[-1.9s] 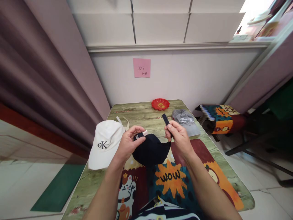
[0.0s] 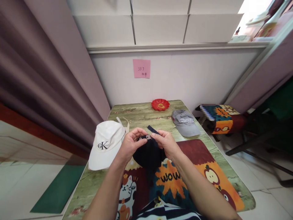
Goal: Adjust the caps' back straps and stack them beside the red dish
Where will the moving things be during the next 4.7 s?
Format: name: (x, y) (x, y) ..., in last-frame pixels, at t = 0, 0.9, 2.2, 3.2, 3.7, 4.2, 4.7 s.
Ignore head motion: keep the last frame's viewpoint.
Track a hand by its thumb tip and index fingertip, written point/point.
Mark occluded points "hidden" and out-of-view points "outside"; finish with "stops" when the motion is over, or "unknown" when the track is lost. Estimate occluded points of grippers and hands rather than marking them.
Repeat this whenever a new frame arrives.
left hand: (149, 140)/(146, 135) (144, 132)/(144, 130) (144, 134)/(144, 135) (146, 138)/(145, 138) (150, 141)/(148, 142) (142, 137)/(139, 138) (149, 140)/(145, 142)
right hand: (151, 134)/(153, 139) (146, 129)/(148, 131) (152, 135)/(153, 138) (155, 138)/(155, 140) (151, 139)/(152, 141) (157, 134)/(154, 138) (152, 142)/(152, 143)

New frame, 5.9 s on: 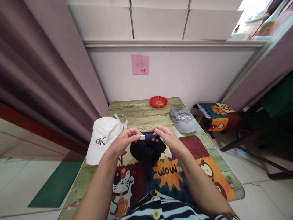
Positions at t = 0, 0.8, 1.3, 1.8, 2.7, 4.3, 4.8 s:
navy blue baseball cap: (148, 150) (148, 151) (149, 150) (149, 147) (149, 146) (142, 151) (132, 141)
left hand: (141, 135)/(139, 138) (147, 137)/(144, 132) (146, 134)/(146, 131) (143, 134)/(138, 139) (141, 136)/(137, 140) unknown
right hand: (154, 129)/(150, 132) (147, 137)/(148, 139) (148, 136)/(148, 139) (153, 131)/(157, 136) (157, 132)/(160, 136) (158, 121)/(155, 122) (157, 146)/(151, 148)

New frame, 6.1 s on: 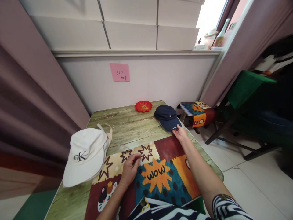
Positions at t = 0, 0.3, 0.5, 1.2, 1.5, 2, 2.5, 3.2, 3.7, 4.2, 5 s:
white CK baseball cap: (85, 155) (85, 155) (85, 155) (85, 155) (85, 155) (88, 156) (91, 143) (139, 144) (139, 146) (138, 142) (144, 158)
left hand: (139, 159)/(141, 157) (139, 159)/(141, 158) (139, 159)/(141, 158) (138, 160)/(141, 160) (132, 157)/(133, 157) (82, 144)/(75, 148) (82, 133)/(78, 139) (109, 137)/(124, 133) (108, 137)/(121, 126) (122, 136)/(123, 136) (129, 145)/(128, 146)
right hand: (177, 124)/(176, 125) (178, 127)/(178, 130) (177, 127)/(177, 129) (176, 135)/(176, 135) (152, 138)/(152, 141) (145, 128)/(145, 132) (140, 127)/(139, 129) (154, 121)/(138, 120) (154, 121)/(140, 120) (154, 131)/(148, 124) (141, 146)/(139, 148)

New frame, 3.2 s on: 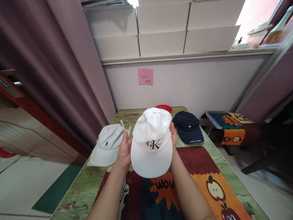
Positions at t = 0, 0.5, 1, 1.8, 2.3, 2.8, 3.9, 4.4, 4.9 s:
white CK baseball cap: (152, 142) (152, 144) (152, 139) (155, 158) (151, 155) (153, 155) (147, 154) (148, 154) (150, 154)
left hand: (126, 128)/(140, 128) (126, 128)/(138, 121) (137, 130)/(138, 130) (142, 140)/(141, 141) (137, 135)/(140, 132) (145, 140)/(145, 133) (143, 134)/(143, 133) (139, 135)/(137, 136) (142, 136)/(140, 136)
right hand: (171, 122)/(155, 118) (172, 122)/(157, 119) (170, 133)/(165, 124) (153, 143)/(151, 145) (159, 147)/(166, 150) (162, 127)/(158, 132) (147, 132)/(147, 136) (152, 133)/(150, 134) (151, 135)/(152, 140)

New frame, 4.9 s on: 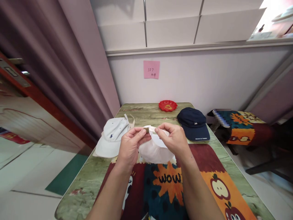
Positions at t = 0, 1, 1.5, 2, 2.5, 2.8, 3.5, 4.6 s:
left hand: (147, 130)/(145, 130) (145, 132)/(143, 131) (150, 134)/(147, 134) (149, 132)/(145, 135) (149, 130)/(145, 131) (150, 130)/(143, 127) (146, 139)/(149, 139) (151, 138)/(145, 137)
right hand: (156, 130)/(157, 134) (159, 132)/(159, 136) (155, 133)/(155, 138) (162, 127)/(159, 128) (160, 129)/(160, 130) (161, 129)/(161, 127) (163, 129)/(166, 136) (153, 133)/(154, 137)

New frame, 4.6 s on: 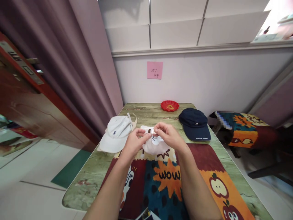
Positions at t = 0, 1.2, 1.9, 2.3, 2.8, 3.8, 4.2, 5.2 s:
white CK baseball cap: (155, 142) (156, 144) (155, 144) (154, 146) (154, 145) (156, 143) (154, 143) (143, 150)
left hand: (153, 134)/(146, 133) (146, 129)/(139, 131) (151, 132)/(143, 127) (151, 134)/(143, 128) (151, 133)/(146, 128) (151, 135)/(150, 137) (146, 131)/(146, 132) unknown
right hand: (155, 130)/(155, 133) (152, 133)/(153, 132) (150, 135)/(152, 133) (149, 138)/(148, 131) (150, 137)/(147, 131) (159, 132)/(164, 138) (160, 137)/(162, 139) (162, 120)/(156, 121)

